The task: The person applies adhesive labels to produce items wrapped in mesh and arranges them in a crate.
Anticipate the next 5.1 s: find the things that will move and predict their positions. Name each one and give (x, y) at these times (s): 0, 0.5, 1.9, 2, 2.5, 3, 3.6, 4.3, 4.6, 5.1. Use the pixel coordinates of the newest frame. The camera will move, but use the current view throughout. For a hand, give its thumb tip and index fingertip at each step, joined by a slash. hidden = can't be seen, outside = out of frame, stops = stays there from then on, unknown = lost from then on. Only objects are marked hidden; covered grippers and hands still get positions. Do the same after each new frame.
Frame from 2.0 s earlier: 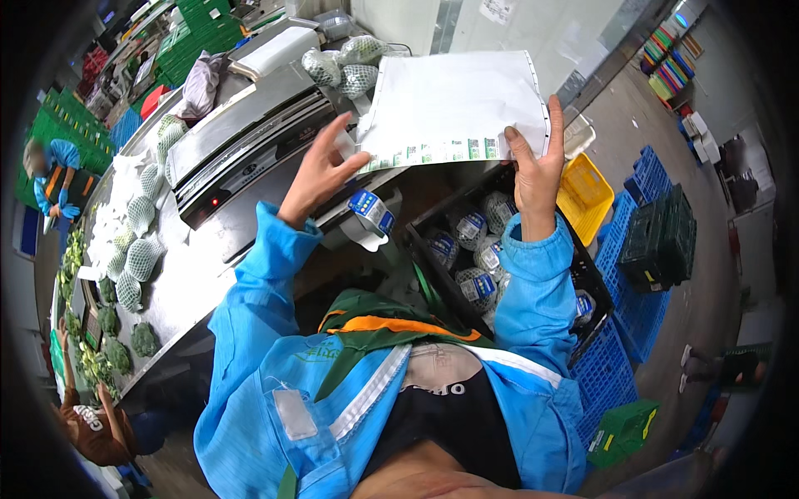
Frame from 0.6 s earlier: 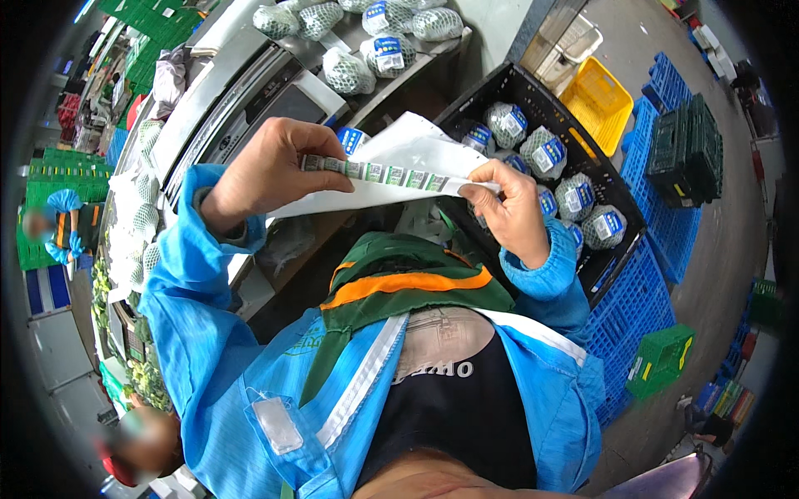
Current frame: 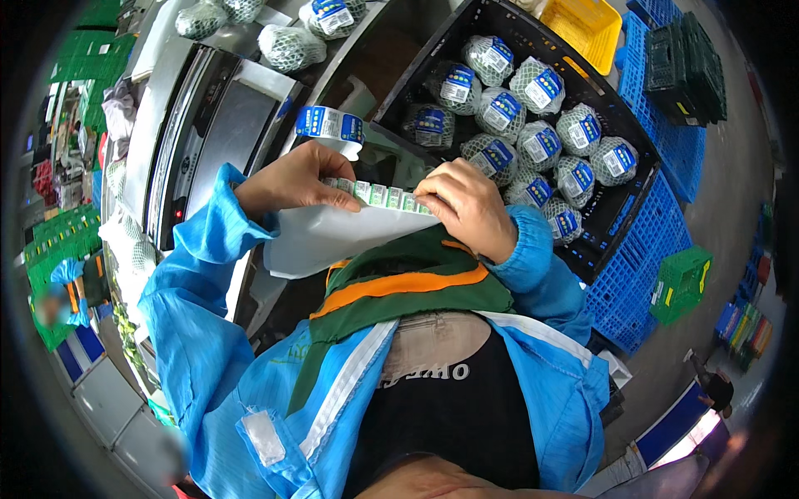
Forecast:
large white label backing sheet: (350, 227) (350, 212) (363, 159) (367, 160) (395, 160) (393, 157) (384, 161) (401, 165) (421, 166) (427, 163)
left hand: (357, 214)/(351, 195) (345, 203)/(349, 190) (377, 135)/(380, 136) (380, 139)/(382, 142) (390, 135)/(390, 138) (389, 132)/(389, 133) (377, 139)/(380, 139) (391, 144)/(391, 146) (426, 140)/(423, 136) (422, 147)/(422, 145)
right hand: (427, 198)/(428, 193) (446, 113)/(463, 113) (413, 134)/(411, 129) (415, 144)/(413, 136) (565, 92)/(561, 100) (523, 54)/(530, 58) (511, 57)/(519, 62) (556, 83)/(541, 92) (499, 106)/(497, 99) (451, 156)/(450, 147)

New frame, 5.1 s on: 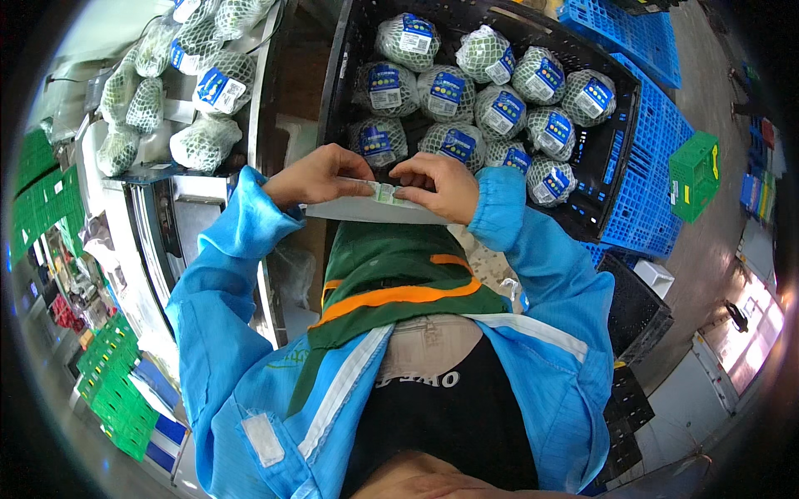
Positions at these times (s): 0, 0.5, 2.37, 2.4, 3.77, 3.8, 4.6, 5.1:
large white label backing sheet: (381, 208) (381, 208) (409, 230) (412, 229) (434, 201) (432, 199) (424, 206) (436, 208)
left hand: (368, 196)/(369, 189) (359, 192)/(361, 177) (398, 201)/(401, 205) (402, 199)/(404, 204) (392, 170)/(397, 168) (391, 169)/(397, 168) (417, 158)/(414, 175) (415, 150)/(410, 169)
right hand: (401, 191)/(397, 180) (464, 98)/(472, 97) (431, 224)/(430, 215) (434, 224)/(433, 216) (518, 103)/(523, 109) (514, 102)/(521, 108) (432, 176)/(437, 169) (572, 81)/(584, 88)

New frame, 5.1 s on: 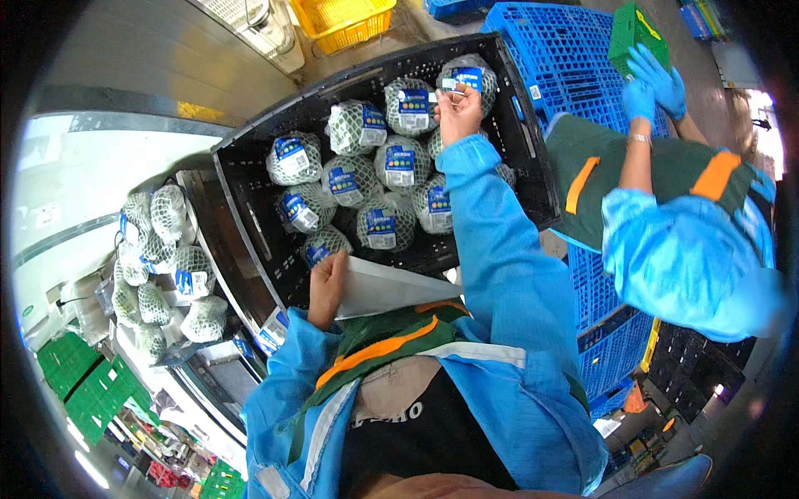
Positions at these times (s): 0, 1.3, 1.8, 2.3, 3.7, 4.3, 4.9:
large white label backing sheet: (387, 287) (439, 297) (418, 252) (424, 242) (398, 253) stops
narrow strip of green stickers: (179, 297) (179, 297) (179, 297) (179, 297) (168, 298) (159, 308) (207, 282)
left hand: (341, 254)/(351, 268) (367, 304)/(373, 305) (362, 315)/(364, 312) (338, 326)/(337, 318) (161, 307)/(146, 285) (168, 308)/(140, 288) (121, 297)/(128, 296)
right hand: (435, 92)/(453, 86) (449, 71)/(453, 62) (304, 142)/(299, 122) (193, 291)/(186, 283) (173, 280)/(173, 282) (174, 279)/(169, 280) (272, 282)/(261, 278)

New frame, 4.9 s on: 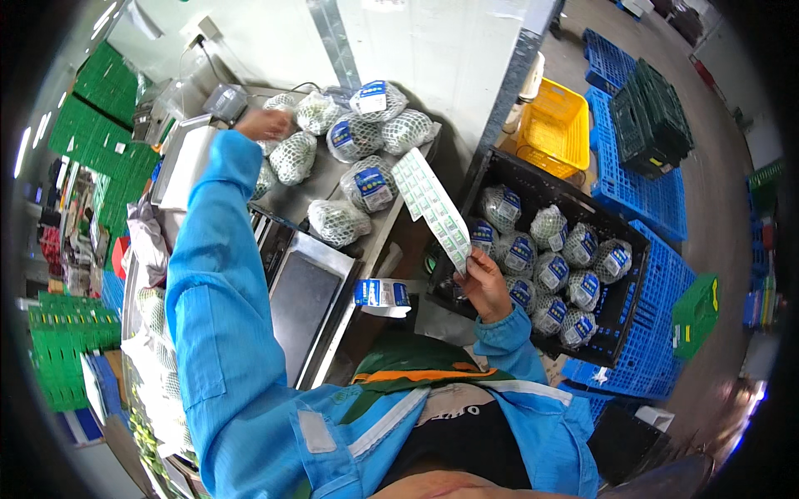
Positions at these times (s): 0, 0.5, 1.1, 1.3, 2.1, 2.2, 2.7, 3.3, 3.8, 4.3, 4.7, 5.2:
narrow strip of green stickers: (432, 206) (465, 253) (536, 314) (551, 322) (554, 340) (553, 339) (556, 339) (552, 344) (550, 345) (553, 336) (546, 335) (547, 330)
left hand: (289, 113)/(289, 122) (456, 249)/(444, 238) (542, 297)/(542, 301) (555, 303)/(552, 309) (558, 322)/(556, 329) (559, 320)/(556, 325) (559, 323)/(558, 329) (553, 331)/(552, 337) (546, 335)/(547, 331) (552, 324)/(554, 323) (546, 320)/(550, 321) (541, 326)/(545, 319)
right hand: (471, 259)/(464, 249) (494, 271)/(482, 264) (555, 309)/(555, 298) (568, 319)/(575, 312) (567, 340)/(569, 332) (569, 338)/(571, 331) (569, 337)/(569, 325) (572, 346)/(571, 341) (587, 331)/(593, 330) (565, 338)/(561, 325) (572, 331)/(572, 330) (587, 285)/(592, 285)

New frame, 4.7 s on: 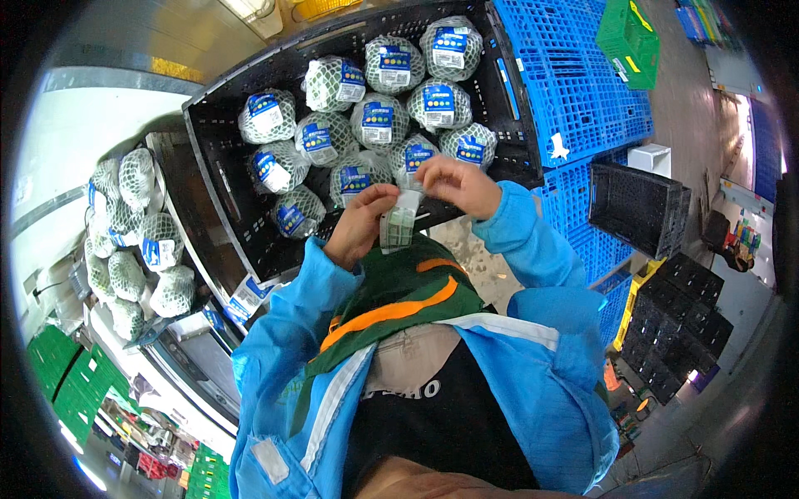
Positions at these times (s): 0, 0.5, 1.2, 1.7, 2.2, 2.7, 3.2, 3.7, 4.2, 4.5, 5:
narrow strip of green stickers: (399, 221) (397, 215) (360, 204) (306, 268) (271, 276) (235, 278) (210, 291) (184, 276) (183, 278) (187, 285) (188, 291)
left hand: (392, 198)/(399, 192) (389, 212)/(393, 194) (314, 189)/(307, 170) (256, 274)/(255, 267) (219, 324)/(226, 314) (185, 322)/(188, 312) (173, 321)/(170, 312) (152, 313)/(144, 304) (156, 314)/(153, 309) (159, 316)/(161, 308) (156, 322)/(156, 314)
right hand: (431, 192)/(430, 190) (446, 88)/(456, 83) (329, 176)/(318, 162) (254, 265)/(248, 263) (159, 242)/(155, 233) (154, 197)/(154, 182) (103, 144)/(110, 136) (120, 275)/(112, 270) (149, 305)/(143, 302) (150, 313)/(144, 310) (147, 317)/(140, 318)

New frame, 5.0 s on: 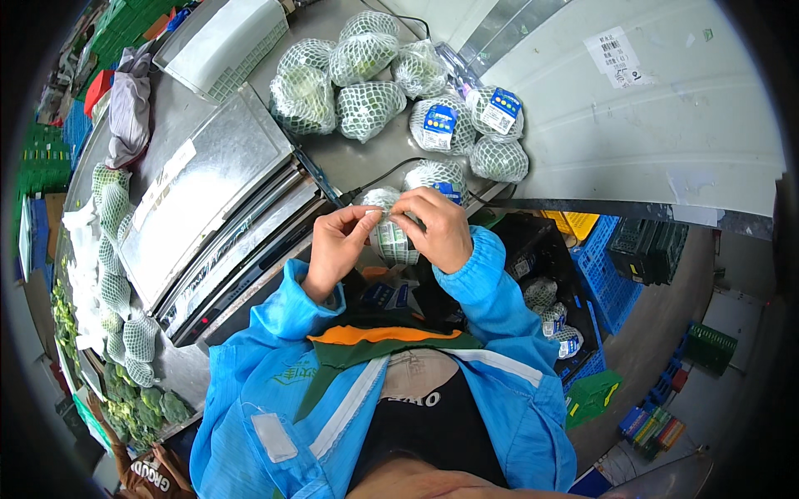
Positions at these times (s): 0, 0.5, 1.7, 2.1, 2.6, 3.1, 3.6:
narrow strip of green stickers: (392, 237) (370, 239) (282, 91) stops
mesh-wrapped broccoli with blue label: (497, 112) (497, 112) (490, 92) (548, 261) (530, 277) stops
mesh-wrapped broccoli with blue label: (443, 125) (443, 125) (444, 123) (435, 113) (518, 275) (493, 317) (493, 317)
mesh-wrapped broccoli with blue label: (437, 182) (437, 182) (437, 182) (437, 182) (437, 182) (443, 187) (546, 313)
left hand: (377, 218)/(380, 213) (332, 220)/(343, 214) (434, 132)/(429, 79) (445, 130)/(425, 80) (503, 310)/(540, 260) (439, 208)/(456, 154) (519, 339)/(556, 298)
right hand: (398, 217)/(400, 208) (438, 153)/(442, 139) (476, 116)/(508, 77) (519, 269)/(573, 269) (527, 301)/(541, 294) (549, 365)/(558, 361) (547, 398)/(555, 400)

